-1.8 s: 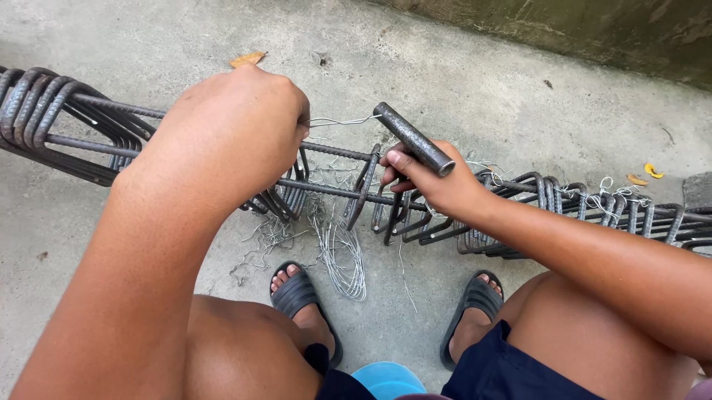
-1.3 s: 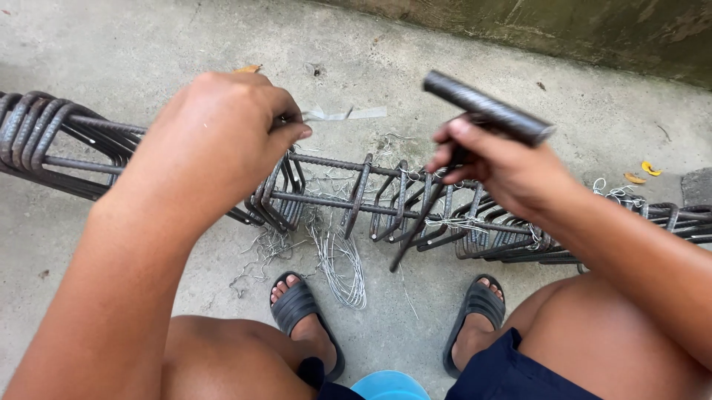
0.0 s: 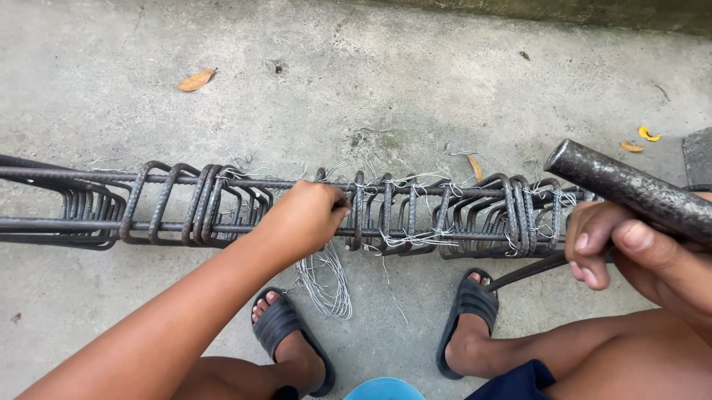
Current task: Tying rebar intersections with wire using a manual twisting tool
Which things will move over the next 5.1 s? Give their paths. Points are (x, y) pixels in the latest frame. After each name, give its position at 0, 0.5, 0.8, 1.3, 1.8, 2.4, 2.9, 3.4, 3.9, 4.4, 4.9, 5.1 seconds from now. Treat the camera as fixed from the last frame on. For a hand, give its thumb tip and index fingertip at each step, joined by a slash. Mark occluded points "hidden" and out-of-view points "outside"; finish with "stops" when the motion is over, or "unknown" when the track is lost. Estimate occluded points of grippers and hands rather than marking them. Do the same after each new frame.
T-handled metal wire twisting hook: (634, 200) (608, 189) (631, 284) (534, 315) (495, 244) (505, 183) (553, 200) (614, 276) (577, 302) (571, 277) (562, 249) (580, 202)
short piece of silver tie wire: (347, 203) (342, 188) (344, 191) (346, 192) hidden hidden hidden (356, 214) (351, 228) (355, 227) (364, 228) (366, 226)
left hand: (341, 210)/(339, 212) (344, 206)/(340, 218) (346, 206)/(349, 216) (352, 207)/(354, 211) (354, 205)/(342, 219) (352, 214)/(340, 230) (348, 215)/(332, 231) (343, 215)/(325, 227) (346, 216)/(324, 229) (354, 219)/(327, 225) (365, 215)/(323, 230) (366, 216)/(324, 229)
right hand: (626, 230)/(585, 247) (605, 206)/(612, 257) unknown

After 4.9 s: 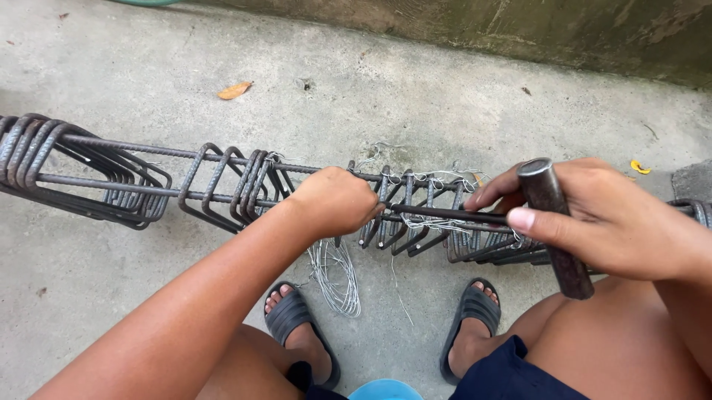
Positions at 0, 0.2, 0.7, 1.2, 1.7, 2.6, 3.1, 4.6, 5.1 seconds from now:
T-handled metal wire twisting hook: (551, 217) (567, 186) (541, 88) (369, 28) (229, 146) (228, 292) (357, 279) (479, 343) outside
short piece of silver tie wire: (385, 209) (386, 210) (386, 202) hidden hidden (371, 218) (382, 212) (391, 218) (384, 230)
left hand: (384, 206)/(345, 218) (384, 206)/(346, 217) (361, 206)/(346, 217) (380, 211)/(372, 203) (376, 205)/(362, 214) (373, 296)/(371, 295) (427, 318)/(426, 314) (371, 229)/(365, 215) (366, 224)/(360, 209)
right hand: (521, 215)/(484, 205) (539, 183)/(525, 179) (522, 90)/(541, 95) (363, 39)/(363, 31) (215, 161)/(201, 137) (223, 310)/(223, 295) (340, 330)/(348, 325) (495, 334)/(472, 331) outside

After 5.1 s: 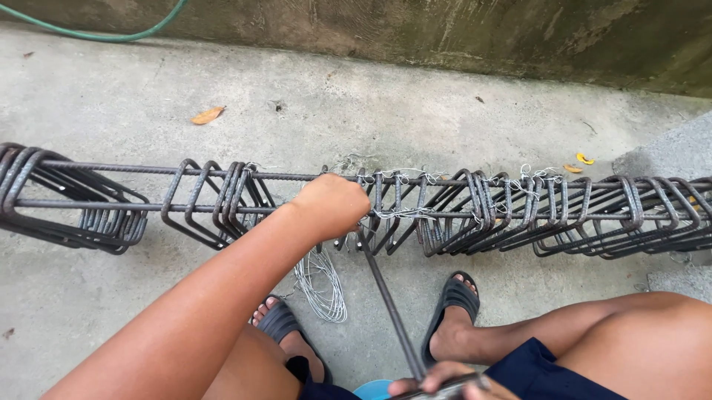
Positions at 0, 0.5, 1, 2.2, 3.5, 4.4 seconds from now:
T-handled metal wire twisting hook: (428, 386) (452, 318) (525, 242) (381, 158) (386, 185) (387, 132)
left hand: (349, 226)/(342, 214) (338, 225)/(364, 182) (341, 237)/(361, 202) (352, 241)/(362, 208) stops
right hand: (470, 385)/(432, 394) (461, 324)/(448, 307) (502, 283)/(513, 284) (427, 183)/(422, 185) (436, 184)/(433, 180) (427, 160)/(423, 163)

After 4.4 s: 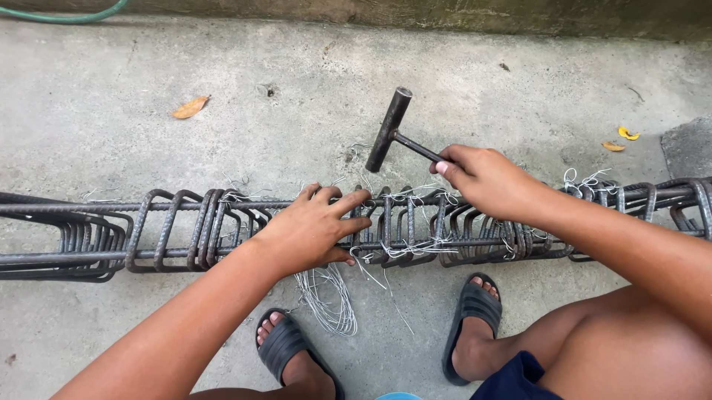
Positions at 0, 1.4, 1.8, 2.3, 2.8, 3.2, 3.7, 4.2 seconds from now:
T-handled metal wire twisting hook: (390, 133) (374, 152) (363, 145) (374, 144) (379, 155) (384, 134) (386, 140) (383, 131)
left hand: (350, 262)/(365, 221) (350, 260)/(362, 218) (350, 260)/(362, 219) (350, 260)/(362, 218) (350, 259)/(362, 218) (351, 260)/(363, 219) (351, 260)/(364, 217) (345, 263)/(362, 188)
right hand: (441, 170)/(436, 169) (427, 174)/(424, 176) (424, 150)/(428, 147) (431, 152)/(427, 151) (425, 159)/(421, 160) (429, 146)/(425, 147) (430, 150)/(428, 155) (455, 139)/(451, 134)

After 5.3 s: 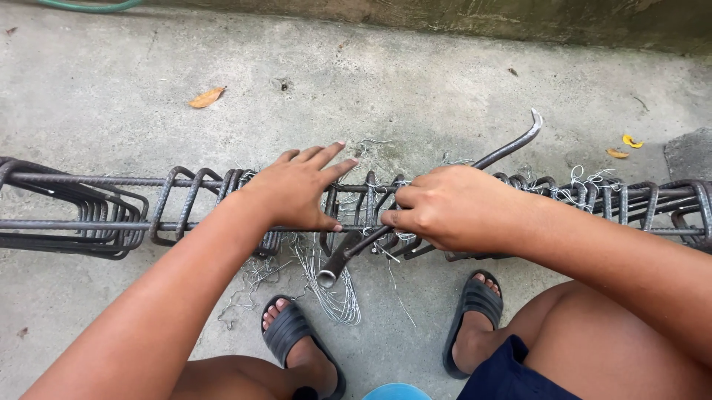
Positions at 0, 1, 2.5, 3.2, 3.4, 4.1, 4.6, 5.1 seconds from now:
T-handled metal wire twisting hook: (343, 256) (413, 222) (444, 267) (449, 262) (465, 242) (453, 263) (433, 240) (424, 228)
left hand: (340, 230)/(354, 158) (373, 255)/(392, 186) (371, 253)/(388, 186) (373, 251)/(389, 186) (373, 252)/(389, 188) stops
right hand: (402, 221)/(401, 217) (481, 216)/(482, 212) (477, 252)/(499, 234) (479, 253)/(503, 237) (505, 236)/(513, 225) (495, 252)/(514, 240) (476, 240)/(503, 234) (472, 235)/(489, 231)

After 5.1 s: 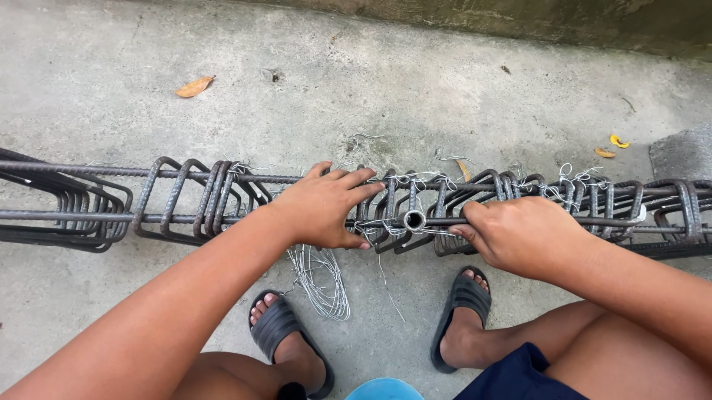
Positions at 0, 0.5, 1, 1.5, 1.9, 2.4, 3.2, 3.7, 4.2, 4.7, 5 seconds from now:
T-handled metal wire twisting hook: (416, 222) (421, 213) (422, 215) (416, 197) (452, 207) (392, 235) (389, 232) (396, 223) (422, 225) (464, 214) (436, 248)
left hand: (367, 249)/(380, 186) (363, 235)/(373, 188) (370, 236)/(369, 191) (378, 216)/(374, 184) (410, 234)/(416, 159) (406, 230)/(402, 170) (414, 227)/(406, 172) (414, 226)/(405, 170) (394, 210)/(398, 164) (360, 259)/(373, 200) (369, 250)/(373, 194)
right hand: (464, 229)/(482, 225) (468, 225)/(487, 226) (470, 226)/(487, 225) (463, 208)/(487, 214) (502, 219)/(523, 223) (449, 243)/(446, 236) (440, 242)/(444, 240) (449, 236)/(454, 231) (472, 235)/(473, 227) (509, 229)/(501, 225) (484, 249)/(487, 243)

